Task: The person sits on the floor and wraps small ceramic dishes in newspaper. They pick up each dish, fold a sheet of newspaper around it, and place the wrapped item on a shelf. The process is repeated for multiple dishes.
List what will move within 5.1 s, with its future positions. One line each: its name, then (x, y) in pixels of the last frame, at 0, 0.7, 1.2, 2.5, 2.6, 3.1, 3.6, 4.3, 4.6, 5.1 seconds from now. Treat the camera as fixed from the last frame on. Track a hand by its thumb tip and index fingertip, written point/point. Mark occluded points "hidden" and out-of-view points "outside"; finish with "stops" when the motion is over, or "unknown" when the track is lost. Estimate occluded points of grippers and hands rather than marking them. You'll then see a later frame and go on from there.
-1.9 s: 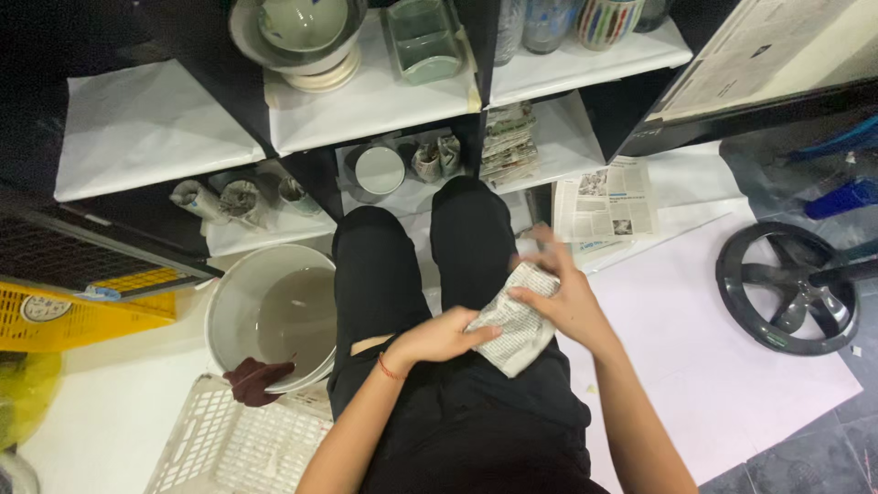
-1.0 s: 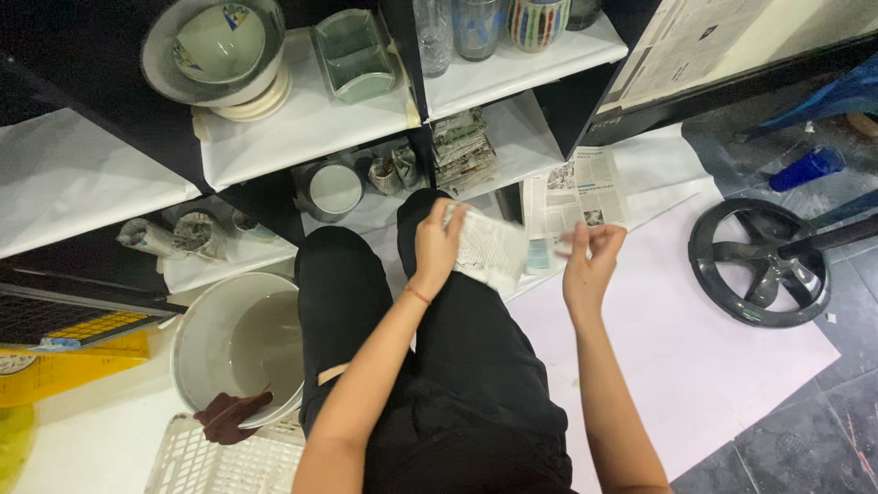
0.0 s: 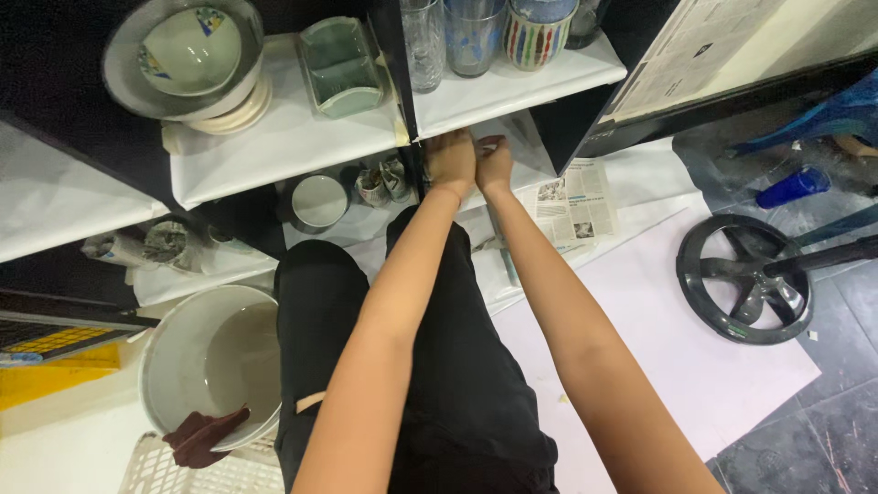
folded newspaper piece: (480, 148) (468, 162) hidden (451, 189) stops
crumpled newspaper sheet with blue lettering: (170, 244) (170, 244) (170, 244) (170, 244) (170, 244) (170, 244) (170, 244) (182, 253) (188, 251) (183, 274)
tall narrow newspaper-wrapped item: (115, 250) (115, 250) (115, 250) (115, 250) (115, 250) (115, 250) (116, 258) (117, 258) (117, 258) (109, 268)
left hand: (467, 137)/(460, 119) (463, 180)/(452, 154) (470, 167)/(463, 139) (231, 310)/(227, 281) (204, 313)/(202, 288) (166, 290)/(130, 281) (128, 269)/(112, 257) (125, 270)/(122, 262) (125, 267)/(120, 260) (140, 264)/(105, 253)
right hand: (471, 147)/(485, 140) (462, 197)/(461, 166) (476, 182)/(476, 145) (239, 295)/(236, 276) (223, 305)/(218, 283) (202, 298)/(190, 271) (168, 286)/(151, 267) (206, 266)/(197, 259) (210, 270)/(197, 262) (221, 295)/(197, 288)

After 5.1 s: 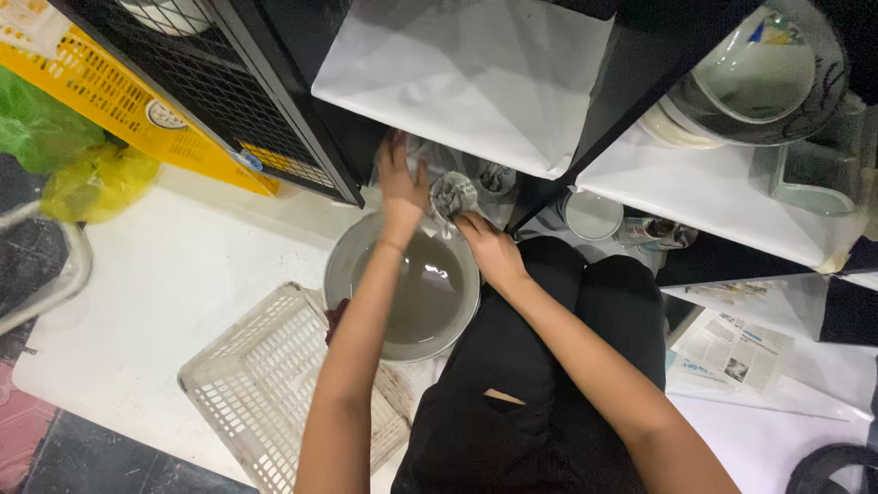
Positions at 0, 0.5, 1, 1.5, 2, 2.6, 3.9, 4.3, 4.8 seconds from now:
crumpled newspaper sheet with blue lettering: (453, 198) (495, 282) (587, 361) (633, 412) (635, 422) (658, 437) (720, 410) (749, 380) (737, 347)
small white ceramic cup: hidden hidden hidden hidden (653, 439) outside outside outside outside
tall narrow newspaper-wrapped item: (391, 145) (406, 134) stops
left hand: (420, 162)/(404, 135) (463, 265)/(481, 243) (553, 339)/(568, 310) (597, 355)/(634, 364) (597, 348)/(625, 366) (623, 361)/(650, 381) (712, 361)/(756, 343) (767, 354)/(809, 315) (767, 323)/(805, 290)
right hand: (473, 239)/(460, 220) (507, 319)/(510, 299) (606, 379)/(626, 369) (681, 422)/(688, 423) (723, 431)/(733, 451) (690, 487)/(703, 473) (869, 486)/outside (829, 336)/(831, 327) (830, 322)/(849, 314)

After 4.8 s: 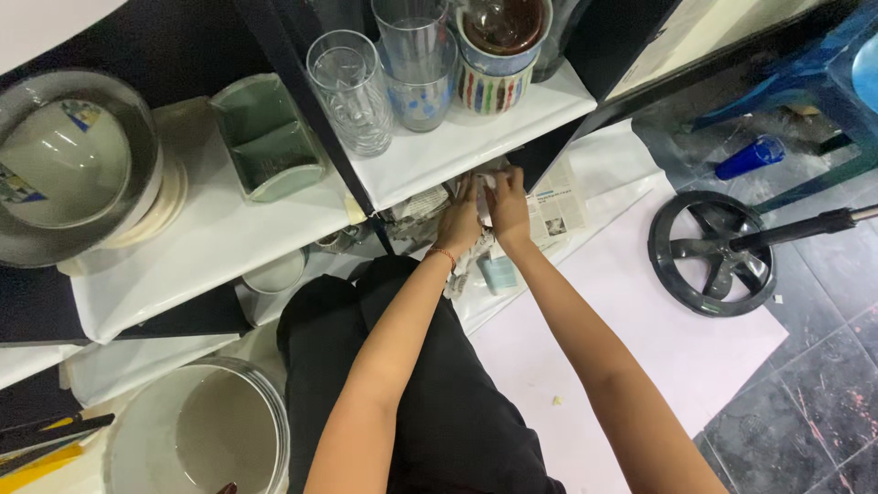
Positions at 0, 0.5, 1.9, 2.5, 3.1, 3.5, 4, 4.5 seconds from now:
crumpled newspaper sheet with blue lettering: (471, 251) (477, 269) (476, 420) (458, 428) (454, 454) (448, 464) (434, 470) (443, 464)
small white ceramic cup: (494, 176) hidden (485, 209) stops
left hand: (473, 218)/(470, 177) (489, 218)/(482, 188) (444, 372)/(436, 328) (408, 361)/(439, 361) (417, 398)/(415, 389) (411, 402)/(420, 387) (399, 399)/(397, 391) (401, 402)/(400, 399)
right hand: (489, 190)/(491, 177) (504, 196)/(502, 180) (542, 428)/(551, 417) (570, 446)/(564, 428) (539, 442)/(570, 432) (523, 440)/(531, 433) (529, 455)/(551, 457) (533, 423)/(561, 435)

